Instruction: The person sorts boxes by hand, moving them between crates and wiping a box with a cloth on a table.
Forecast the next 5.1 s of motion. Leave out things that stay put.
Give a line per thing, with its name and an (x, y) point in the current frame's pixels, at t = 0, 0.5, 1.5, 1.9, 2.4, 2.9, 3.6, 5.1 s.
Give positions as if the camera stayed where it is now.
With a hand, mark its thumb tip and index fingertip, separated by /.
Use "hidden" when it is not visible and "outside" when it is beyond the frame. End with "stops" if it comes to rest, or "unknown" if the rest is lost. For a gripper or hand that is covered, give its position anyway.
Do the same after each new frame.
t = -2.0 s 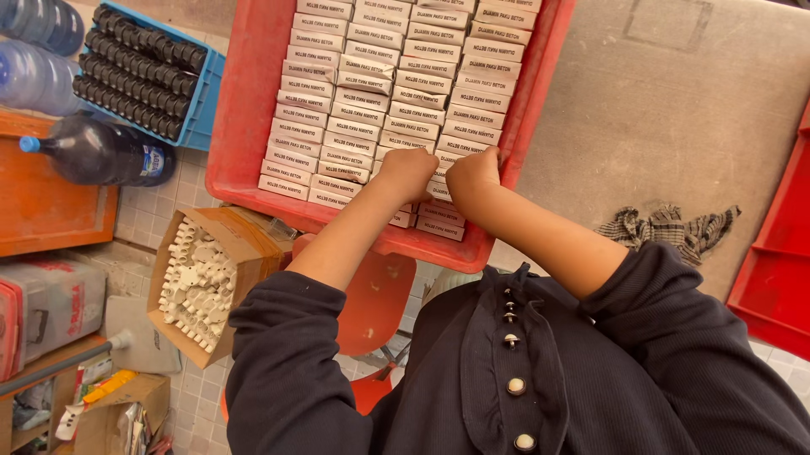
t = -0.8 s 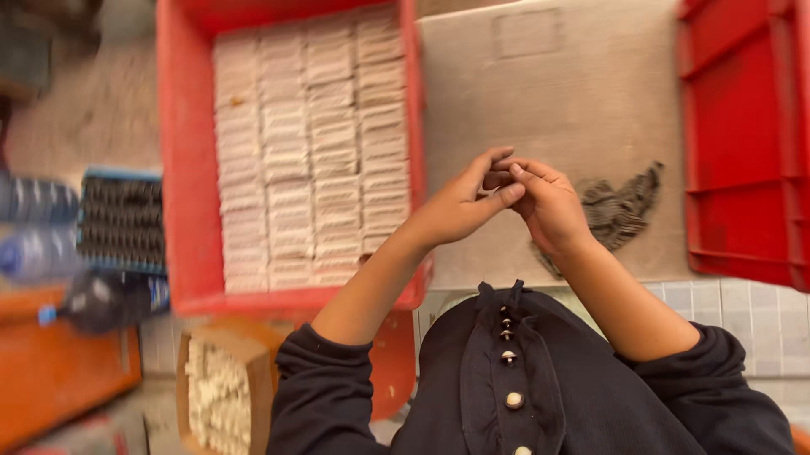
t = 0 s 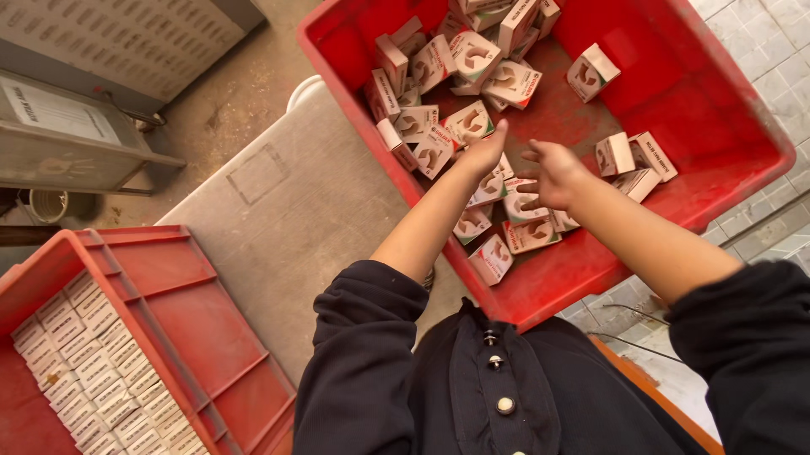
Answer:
dark checkered cloth: (374, 306) (374, 306) (374, 306) (381, 302) (354, 313) (353, 315) (359, 306) (331, 325)
small white printed box: (491, 182) (496, 159) (302, 356) (307, 356) (314, 339) (318, 336) (311, 348) (294, 354)
left hand: (518, 120)/(467, 141) (498, 114)/(468, 142) (329, 382)/(279, 348) (322, 378)/(291, 332) (336, 365)/(297, 322) (328, 361)/(296, 320) (336, 366)/(290, 323) (327, 375)/(282, 333)
right hand: (530, 141)/(524, 157) (505, 130)/(502, 146) (298, 355)/(283, 333) (370, 340)/(342, 331) (326, 368)/(304, 346) (332, 381)/(309, 370) (327, 346)/(319, 319) (320, 390)/(303, 375)

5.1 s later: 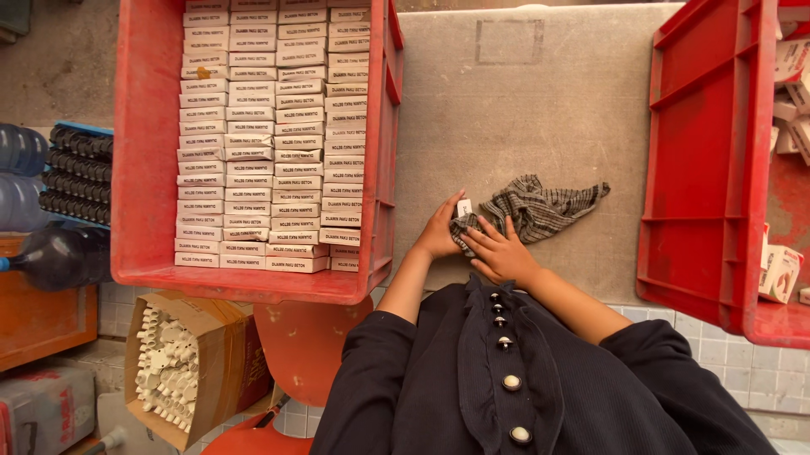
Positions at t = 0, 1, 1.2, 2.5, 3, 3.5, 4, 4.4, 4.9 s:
dark checkered cloth: (532, 212) (541, 210) (545, 212) (500, 204) (508, 195) (496, 205) (501, 209) (518, 199) (496, 195)
small white printed box: (464, 215) (479, 220) (483, 219) (471, 222) (483, 217) (483, 213) (484, 208) (484, 205) hidden
left hand: (474, 255)/(470, 188) (479, 255)/(474, 189) (479, 256)/(475, 194) (481, 252)/(465, 184) (482, 253)/(465, 182) (497, 247)/(480, 173) (504, 247)/(487, 167) (488, 242)/(485, 169) (482, 243)/(475, 173)
right hand: (464, 262)/(456, 238) (496, 226)/(499, 206) (546, 217)/(541, 198) (466, 218)/(465, 197) (491, 194)/(488, 177) (485, 227)/(477, 213) (489, 226)/(481, 200) (504, 179)/(514, 164) (468, 240)/(463, 215)

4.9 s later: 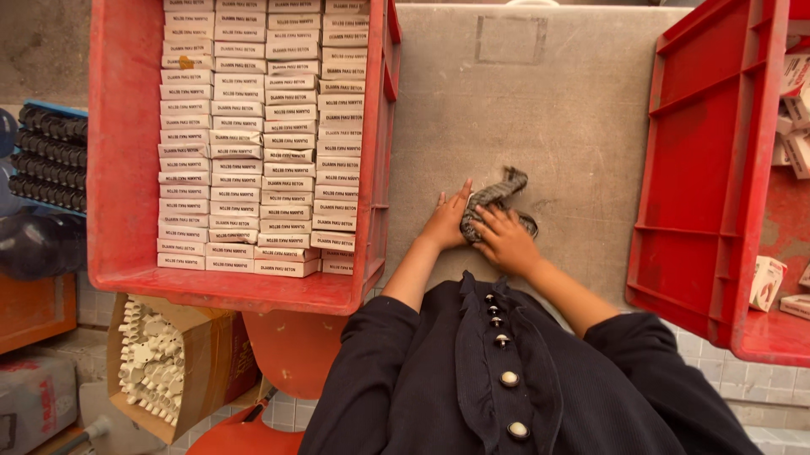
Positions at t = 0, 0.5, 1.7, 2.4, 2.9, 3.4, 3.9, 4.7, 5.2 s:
dark checkered cloth: (496, 202) (496, 198) (540, 188) stops
small white printed box: hidden hidden (292, 258) (314, 251) (327, 247) (331, 245) (330, 244) hidden hidden
left hand: (479, 248)/(474, 177) (480, 247)/(473, 177) (279, 281)/(262, 250) (319, 242)/(324, 241) (326, 251)/(326, 192) (327, 255)/(347, 223) (325, 256)/(347, 223) (581, 200)/(592, 113) outside/(791, 205)
right hand: (465, 246)/(461, 221) (470, 236)/(466, 211) (330, 275)/(324, 253) (353, 253)/(360, 245) (331, 287)/(348, 268) (336, 276)/(345, 261) (336, 269)/(345, 251) (686, 225)/(672, 189) outside/(808, 231)

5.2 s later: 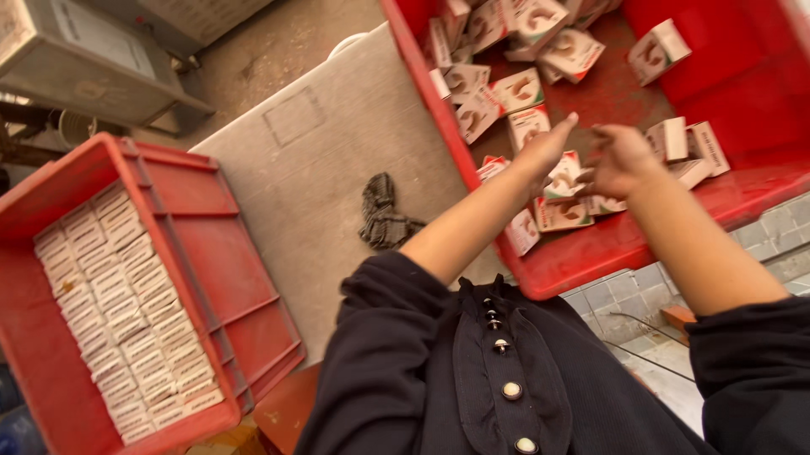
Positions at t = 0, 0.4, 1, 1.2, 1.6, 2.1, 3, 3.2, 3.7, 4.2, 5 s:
dark checkered cloth: (385, 217) (385, 217) (385, 217) (385, 217) (385, 217) (389, 224) (374, 264) (375, 249) (381, 258) (405, 254) (383, 264)
small white printed box: (563, 176) (564, 181) (571, 169) (563, 138) (360, 249) (343, 275) (329, 280) (335, 280) (335, 271) (341, 275) hidden
left hand: (583, 113)/(542, 139) (604, 119)/(577, 151) (607, 132)/(585, 134) (587, 189)/(575, 104) (363, 290)/(346, 228) (359, 306)/(316, 258) (351, 307)/(306, 259) (350, 305)/(307, 257) (349, 305)/(305, 257) (351, 308)/(309, 257) (358, 308)/(321, 249)
right hand: (592, 126)/(585, 143) (577, 153)/(612, 171) (607, 131)/(602, 145) (627, 124)/(603, 114) (377, 248)/(378, 228) (355, 261)/(345, 245) (338, 308)/(316, 285) (338, 293)/(311, 271) (355, 306)/(322, 295) (386, 305)/(351, 290) (356, 322)/(330, 297)

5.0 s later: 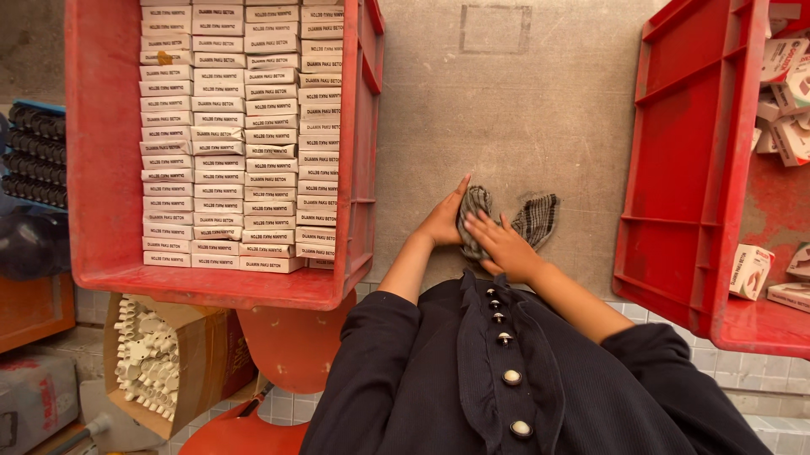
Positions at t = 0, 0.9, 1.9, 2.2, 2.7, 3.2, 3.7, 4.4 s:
dark checkered cloth: (506, 221) (509, 209) (550, 231) (553, 234) (546, 229) (569, 228) (546, 213) (540, 208)
small white printed box: hidden (471, 215) (489, 218) (489, 217) (490, 212) (489, 218) stops
left hand: (477, 250)/(474, 173) (484, 250)/(473, 169) (487, 254)/(487, 181) (484, 252)/(487, 180) (484, 261)/(495, 190) (491, 255)/(477, 180) (496, 256)/(487, 177) (500, 258)/(497, 186)
right hand: (472, 262)/(457, 225) (493, 216)/(468, 188) (506, 251)/(481, 228) (494, 257)/(477, 224) (497, 258)/(468, 233) (529, 228)/(520, 202) (516, 222)/(483, 191) (523, 228)/(513, 194)

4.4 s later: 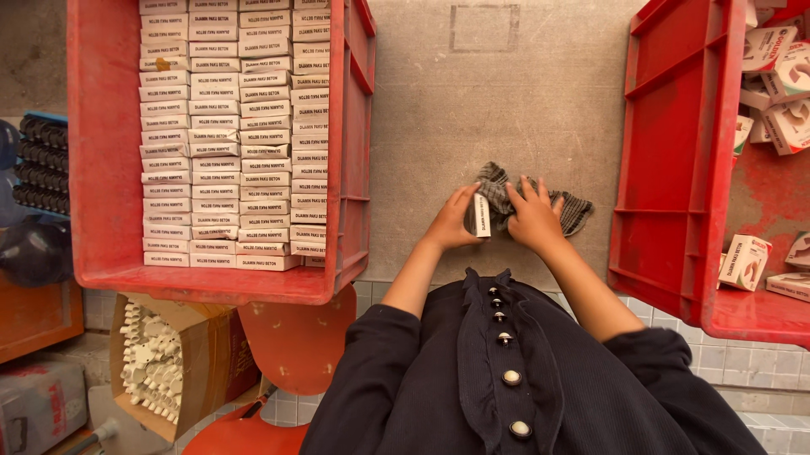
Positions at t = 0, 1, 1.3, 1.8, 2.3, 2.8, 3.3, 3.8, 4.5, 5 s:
dark checkered cloth: (532, 202) (540, 189) stops
small white printed box: (480, 215) (408, 218) (256, 256) (295, 249) (298, 245) (302, 241) (291, 239) hidden hidden hidden
small white printed box: (744, 262) (744, 262) (744, 262) (744, 262) (744, 262) (744, 262) (744, 262) (744, 262) (744, 262) (767, 227)
left hand: (492, 251)/(487, 181) (420, 307)/(372, 227) (241, 279)/(203, 235) (271, 258)/(281, 259) (291, 238)/(298, 242) (288, 231)/(293, 237) (284, 233)/(285, 222) (578, 206)/(555, 175) (761, 281)/(789, 219) (770, 264)/(800, 195)
right hand: (515, 222)/(505, 189) (449, 222)/(436, 200) (291, 262)/(269, 232) (323, 267)/(317, 253) (319, 252)/(326, 253) (320, 261)/(330, 265) (303, 262)/(285, 258) (583, 187)/(557, 169) outside/(809, 234) (795, 207)/(763, 227)

